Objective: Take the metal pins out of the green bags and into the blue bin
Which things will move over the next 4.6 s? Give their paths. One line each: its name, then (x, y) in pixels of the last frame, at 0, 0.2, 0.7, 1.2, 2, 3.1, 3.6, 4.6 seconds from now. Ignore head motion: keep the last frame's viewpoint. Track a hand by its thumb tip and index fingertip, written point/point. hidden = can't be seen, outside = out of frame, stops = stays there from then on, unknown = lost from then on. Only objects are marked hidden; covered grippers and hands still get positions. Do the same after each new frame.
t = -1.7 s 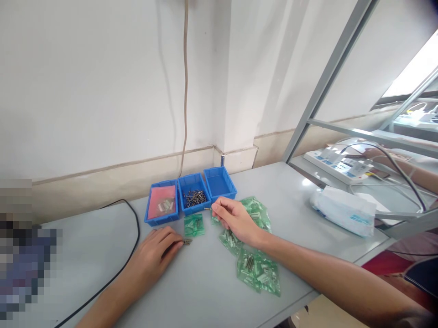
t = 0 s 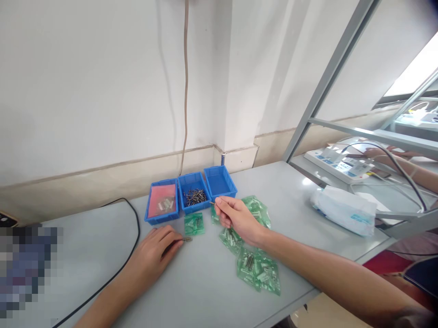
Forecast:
metal pin: (212, 202) (214, 199) (209, 203) (205, 215) (209, 201) (204, 204) (192, 244) (194, 242)
right hand: (216, 197)/(220, 215) (218, 194)/(225, 213) (213, 202)/(219, 211) (210, 211)/(215, 217) (216, 200)/(215, 202) (210, 218)/(201, 212) (202, 255)/(195, 253) (203, 244)/(195, 246)

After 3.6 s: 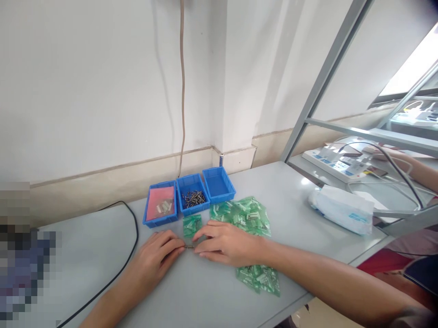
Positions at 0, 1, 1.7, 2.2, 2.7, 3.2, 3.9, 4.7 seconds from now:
metal pin: (191, 246) (193, 244) (199, 240) (202, 237) (203, 235) hidden hidden (203, 243)
right hand: (201, 257)/(195, 255) (201, 246)/(194, 248) (204, 251)/(198, 243) (205, 239)/(203, 238) (207, 234)/(203, 239) (207, 236)/(200, 239) (208, 243)/(199, 245) (206, 244)/(202, 246)

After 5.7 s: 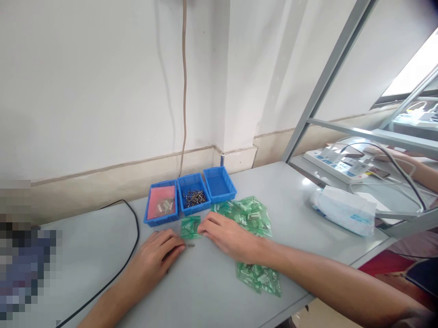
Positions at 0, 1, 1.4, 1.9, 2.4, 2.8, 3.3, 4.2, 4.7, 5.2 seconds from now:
metal pin: (203, 234) (203, 234) (206, 237) (208, 239) (203, 223) (204, 225) (207, 234) (205, 242) stops
right hand: (208, 233)/(199, 235) (210, 228)/(202, 234) (207, 225)/(203, 231) (206, 225)/(204, 231) (210, 222)/(200, 222) (210, 222)/(202, 224) (211, 222)/(202, 226) (207, 232)/(199, 234) stops

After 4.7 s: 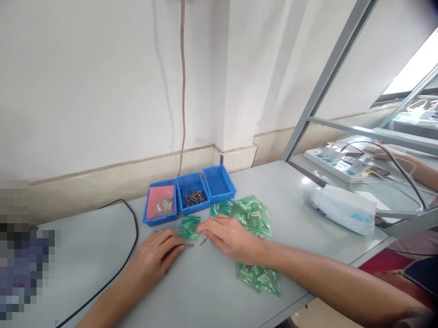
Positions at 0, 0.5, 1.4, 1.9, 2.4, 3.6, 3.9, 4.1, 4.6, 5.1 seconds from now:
metal pin: (204, 241) (203, 242) (205, 244) (206, 244) (207, 244) hidden hidden (205, 245) (204, 230) (210, 236)
right hand: (206, 233)/(198, 234) (206, 234)/(198, 235) (204, 236)/(200, 237) (204, 237)/(200, 237) (205, 237)/(199, 238) (204, 239)/(199, 241) (203, 241)/(199, 242) (204, 238)/(199, 240) (214, 225)/(200, 227) (210, 223)/(201, 227)

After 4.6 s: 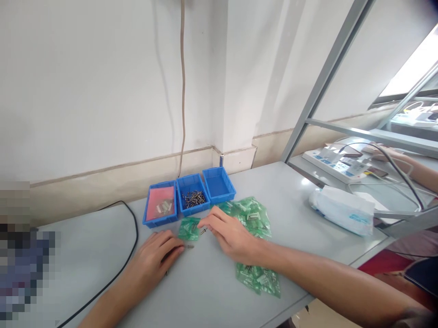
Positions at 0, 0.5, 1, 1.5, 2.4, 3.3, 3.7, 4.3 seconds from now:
metal pin: (203, 231) (209, 237) (207, 227) (210, 212) (210, 212) (210, 216) (210, 211) (210, 211)
right hand: (213, 226)/(199, 229) (209, 224)/(201, 228) (212, 218)/(202, 221) (215, 209)/(205, 212) (213, 208)/(206, 211) (213, 208)/(207, 215) (215, 207)/(204, 210) (217, 209)/(205, 211)

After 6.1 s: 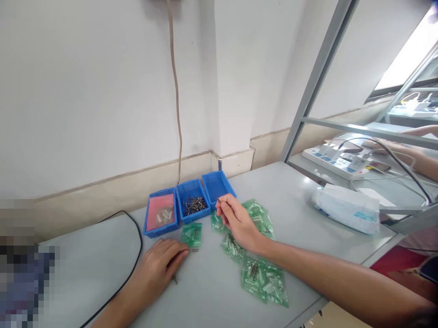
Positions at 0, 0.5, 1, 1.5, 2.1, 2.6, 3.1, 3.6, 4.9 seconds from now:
right hand: (221, 201)/(218, 209) (221, 202)/(219, 209) (221, 202)/(218, 209) (220, 203)/(217, 210) (220, 203)/(216, 207) (217, 207)/(214, 210) stops

